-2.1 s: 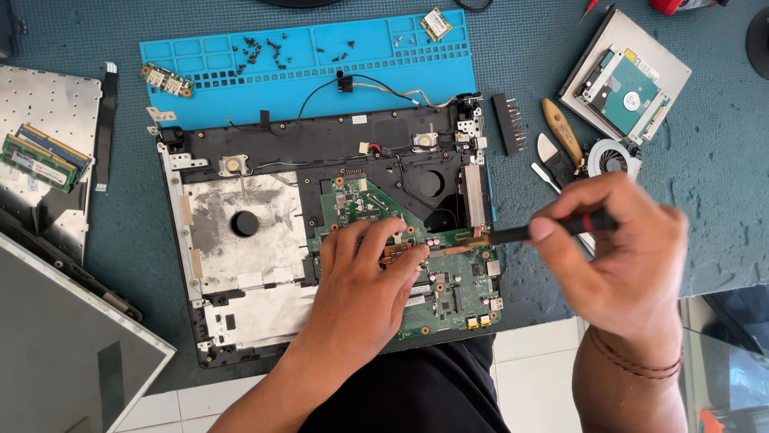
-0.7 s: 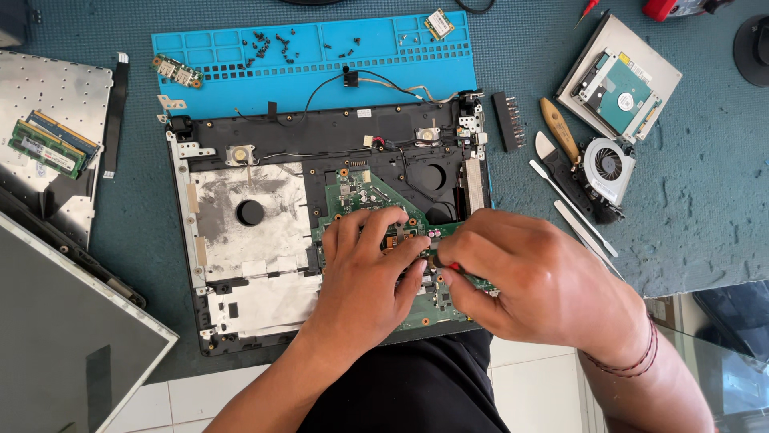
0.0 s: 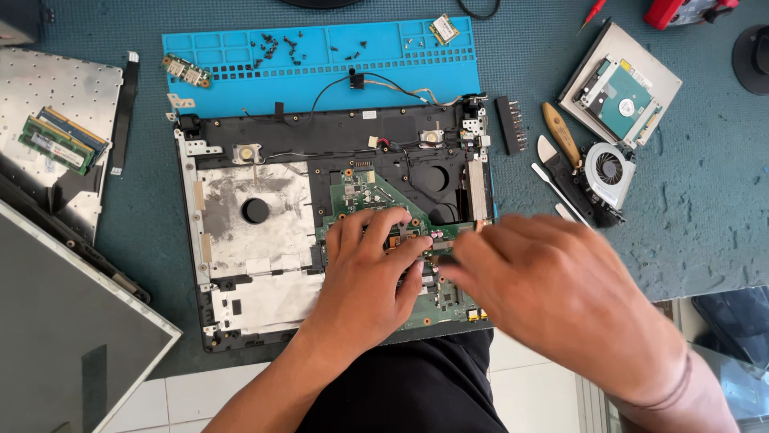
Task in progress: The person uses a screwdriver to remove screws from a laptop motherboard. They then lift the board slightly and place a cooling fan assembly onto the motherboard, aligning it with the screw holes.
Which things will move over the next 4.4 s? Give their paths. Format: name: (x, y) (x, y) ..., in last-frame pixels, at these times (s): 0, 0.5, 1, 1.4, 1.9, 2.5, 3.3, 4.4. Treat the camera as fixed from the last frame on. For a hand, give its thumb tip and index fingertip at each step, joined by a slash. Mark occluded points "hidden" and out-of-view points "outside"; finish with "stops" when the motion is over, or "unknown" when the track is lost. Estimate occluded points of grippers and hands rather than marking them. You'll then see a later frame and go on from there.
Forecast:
black and red screwdriver: (447, 260) (446, 261) (448, 255) (454, 260) (448, 257) (449, 214) (442, 213) hidden
left hand: (417, 263)/(426, 242) (419, 264)/(427, 243) (408, 265)/(427, 246) (407, 265)/(426, 248) (407, 264)/(427, 247) (416, 264)/(401, 226) stops
right hand: (440, 268)/(492, 278) (440, 271)/(493, 277) (441, 265)/(497, 267) (441, 265)/(484, 261) (436, 265)/(494, 272) (451, 213)/(458, 203) (444, 204)/(450, 202) (410, 219)/(437, 232)

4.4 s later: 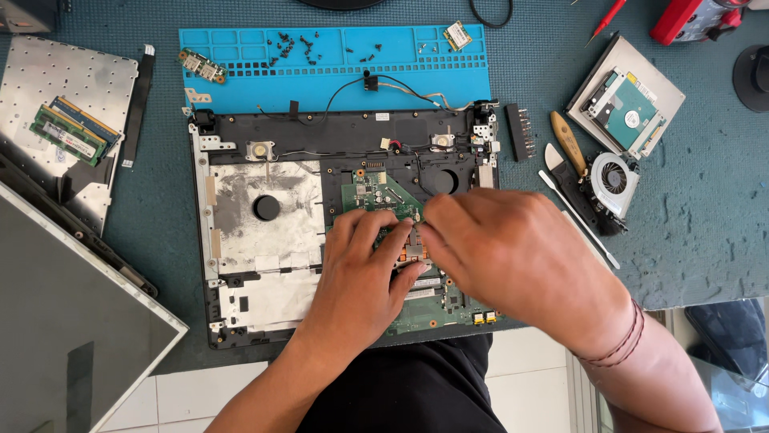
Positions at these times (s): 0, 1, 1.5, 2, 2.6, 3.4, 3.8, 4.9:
black and red screwdriver: hidden (426, 225) (431, 220) (431, 235) (431, 255) hidden hidden hidden
left hand: (422, 264)/(408, 224) (419, 265)/(407, 225) (420, 266)/(407, 226) (403, 274)/(393, 235) (392, 272)/(386, 251) (389, 272)/(381, 266) (387, 270)/(384, 264) (386, 270)/(381, 269)
right hand: (426, 220)/(453, 234) (438, 236)/(438, 208) (428, 231)/(452, 194) (422, 223)/(473, 218) (426, 264)/(430, 249) (439, 270)/(433, 283) (409, 273)/(423, 265) (418, 281)/(427, 285)

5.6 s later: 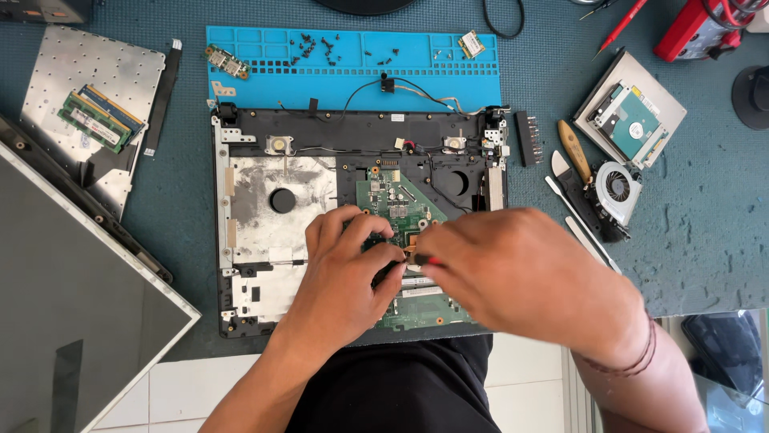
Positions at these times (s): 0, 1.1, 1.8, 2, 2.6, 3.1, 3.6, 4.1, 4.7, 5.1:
black and red screwdriver: (428, 260) hidden (503, 235) (528, 256) (522, 264) (518, 267) (596, 258) (628, 257) (637, 248) (637, 248)
silver cooling fan: (616, 190) (616, 190) (616, 190) (616, 190) (616, 190) (616, 190) (616, 190) (616, 190) (620, 190) (613, 218)
left hand: (400, 263)/(397, 259) (430, 265)/(420, 244) (437, 279)/(428, 244) (444, 276)/(440, 247) (452, 275)/(444, 256) (452, 269)/(447, 256) (484, 268)/(483, 245) (517, 288)/(514, 251) (527, 293)/(522, 259) (540, 296)/(533, 263)
right hand: (425, 269)/(437, 260) (411, 222)/(478, 229) (484, 235)/(491, 228) (513, 251)/(513, 247) (500, 260)/(496, 254) (474, 264)/(511, 263) (570, 267)/(580, 264) (568, 255)/(580, 259) (605, 204)/(661, 181) (603, 240)/(645, 225)

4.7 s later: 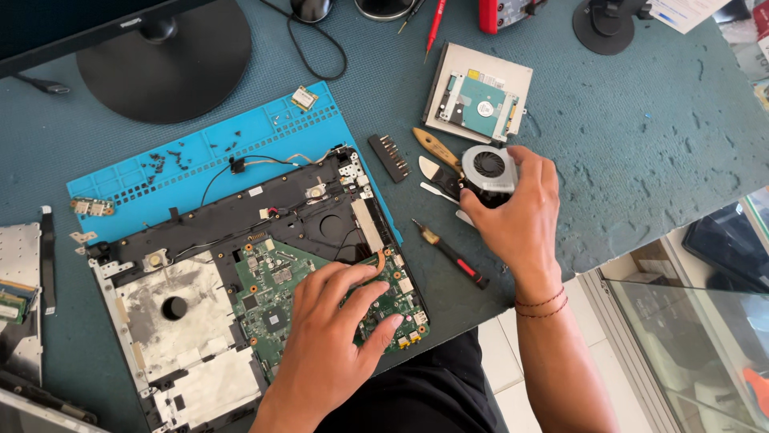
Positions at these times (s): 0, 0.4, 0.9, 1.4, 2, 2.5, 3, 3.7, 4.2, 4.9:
silver cooling fan: (490, 170) (479, 204) (344, 257) (304, 229) (318, 220) (344, 230) (336, 216) (348, 224) (349, 214) (350, 237)
green laptop motherboard with copper heat pipe: (327, 303) (327, 303) (327, 303) (327, 303) (338, 308) (334, 307) (335, 309) (335, 309) (339, 303) (342, 307)
left hand: (397, 317)/(385, 285) (410, 315)/(400, 283) (328, 277)/(307, 236) (280, 246)/(267, 212) (287, 228)/(286, 198) (314, 233)/(315, 214) (304, 220)/(310, 205) (320, 220)/(330, 212) (319, 207)/(328, 201) (320, 237)/(329, 220)
right hand: (470, 193)/(509, 153) (464, 234)/(492, 207) (377, 300)/(395, 230) (360, 239)/(385, 202) (376, 234)/(383, 201) (386, 233)/(381, 209) (389, 235)/(387, 211) (391, 235)/(387, 209) (394, 228)/(389, 204) (393, 227)/(392, 203)

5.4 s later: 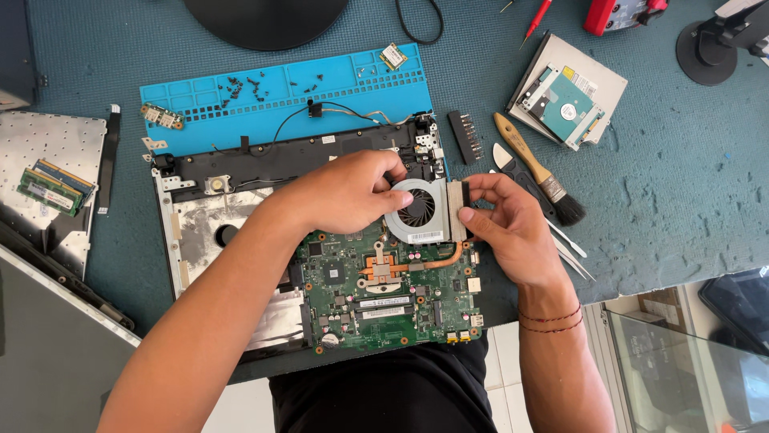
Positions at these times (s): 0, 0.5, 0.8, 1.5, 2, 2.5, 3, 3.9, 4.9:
left hand: (402, 199)/(401, 192) (411, 198)/(404, 209) (410, 200)/(398, 207) (428, 258)/(415, 175) (411, 317)/(427, 175) (413, 295)/(421, 170) (412, 298)/(422, 170) (452, 282)/(448, 167) (427, 280)/(440, 166)
right hand: (462, 210)/(464, 184) (461, 208)/(463, 186) (459, 210)/(464, 187) (463, 210)/(464, 188) (464, 210)/(464, 187) (475, 257)/(469, 226) (476, 256)/(470, 232) (479, 259)/(473, 233) (469, 248)/(462, 225)

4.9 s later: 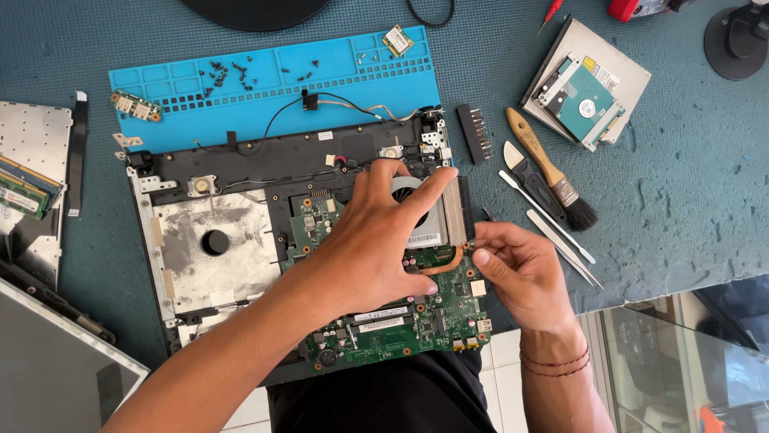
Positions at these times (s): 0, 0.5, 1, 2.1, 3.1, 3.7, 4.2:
left hand: (431, 293)/(450, 171) (439, 276)/(447, 170) (444, 279)/(450, 167) (438, 275)/(454, 171) (424, 289)/(453, 172) (400, 208)/(449, 173) (402, 221)/(447, 175)

